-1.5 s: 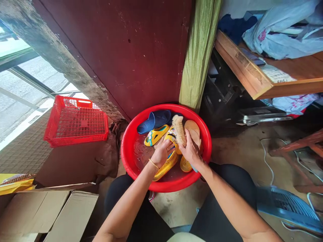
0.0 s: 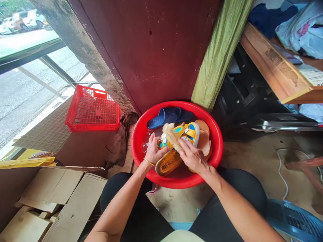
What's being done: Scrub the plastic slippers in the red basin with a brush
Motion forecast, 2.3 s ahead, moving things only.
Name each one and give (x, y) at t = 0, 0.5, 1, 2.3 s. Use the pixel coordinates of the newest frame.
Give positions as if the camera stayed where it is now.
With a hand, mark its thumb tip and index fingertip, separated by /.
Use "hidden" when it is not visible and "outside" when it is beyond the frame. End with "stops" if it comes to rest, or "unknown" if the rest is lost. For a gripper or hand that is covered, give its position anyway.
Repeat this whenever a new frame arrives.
scrub brush with blue handle: (175, 141) (175, 141) (195, 131) (200, 133)
yellow and teal cartoon slipper: (170, 137) (172, 135) (167, 131) (193, 144)
navy blue slipper: (164, 118) (164, 118) (164, 118) (157, 117)
left hand: (168, 147)/(163, 139) (169, 152)/(166, 139) (167, 145)/(161, 133) (169, 117)/(167, 115)
right hand: (182, 150)/(177, 138) (185, 151)/(178, 140) (194, 143)/(197, 127) (195, 137)/(199, 127)

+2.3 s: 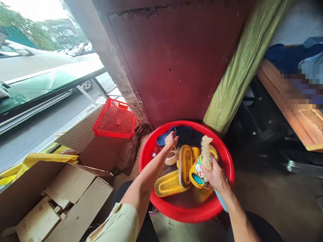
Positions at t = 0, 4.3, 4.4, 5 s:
scrub brush with blue handle: (208, 161) (191, 179) (190, 180) (184, 176)
right hand: (202, 165)/(208, 153) (193, 187)/(192, 172) (191, 190)/(190, 174) (189, 189)/(183, 173)

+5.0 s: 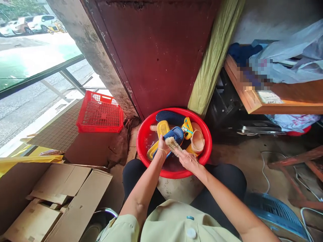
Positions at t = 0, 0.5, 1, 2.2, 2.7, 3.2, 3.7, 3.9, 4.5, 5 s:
scrub brush with blue handle: (176, 149) (185, 148) (180, 157) (183, 151) (179, 155) (178, 149) (187, 159) (183, 154) (183, 131) (185, 131)
navy blue slipper: hidden (170, 141) (171, 144) (176, 148) (175, 148) (172, 148) (171, 139) (166, 139) (176, 145) (175, 144)
right hand: (180, 156)/(175, 147) (184, 150)/(183, 143) (181, 162)/(178, 154) (185, 159)/(184, 152) (184, 166)/(181, 158) (180, 155)/(179, 150) (200, 171)/(193, 164) (200, 164)/(194, 158) (196, 141)/(192, 134) (197, 143)/(193, 136)

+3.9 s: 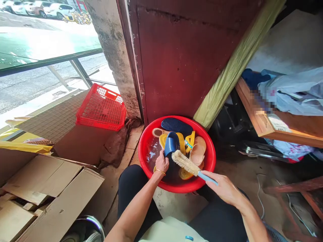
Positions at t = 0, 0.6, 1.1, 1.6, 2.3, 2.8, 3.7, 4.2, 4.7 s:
scrub brush with blue handle: (191, 167) (190, 142) (191, 142) (195, 159) (176, 161) (217, 154) (197, 152) stops
navy blue slipper: (172, 147) (182, 156) (182, 154) (174, 154) (172, 152) (202, 146) (184, 145) stops
left hand: (166, 158)/(165, 150) (171, 165)/(174, 154) (171, 163)/(172, 153) (165, 157)/(165, 151) (165, 155)/(163, 149) (189, 146)/(187, 141) (157, 134)/(155, 134) (159, 132)/(158, 135) unknown
right hand: (209, 182)/(201, 174) (203, 155)/(199, 146) (204, 157)/(200, 149) (204, 171)/(199, 163) (184, 174)/(178, 167) (225, 177)/(221, 167) (200, 171)/(199, 161) stops

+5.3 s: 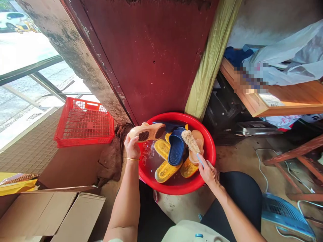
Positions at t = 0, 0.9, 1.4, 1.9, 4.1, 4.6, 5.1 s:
scrub brush with blue handle: (194, 147) (193, 146) (192, 146) (192, 146) (176, 141) (165, 160) (173, 156)
beige slipper with brown treads: (149, 132) (153, 137) (159, 148) (160, 148) hidden hidden hidden
left hand: (139, 137)/(138, 131) (140, 138)/(145, 133) (165, 154)/(159, 144) (163, 152)/(160, 145) unknown
right hand: (200, 163)/(198, 155) (200, 163)/(199, 155) (200, 164)/(198, 155) (200, 164)/(198, 155) (182, 162)/(179, 151) (181, 177)/(176, 166) (182, 176)/(179, 164)

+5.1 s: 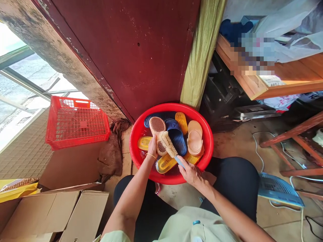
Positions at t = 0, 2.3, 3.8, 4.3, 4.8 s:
scrub brush with blue handle: (171, 148) (168, 149) (171, 139) (168, 127) (194, 125)
beige slipper with brown treads: hidden (160, 134) (159, 142) (157, 145) (166, 136)
right hand: (181, 167)/(177, 156) (179, 166)/(175, 156) (180, 151)/(177, 144) (176, 144)/(174, 136) (201, 142)/(198, 134)

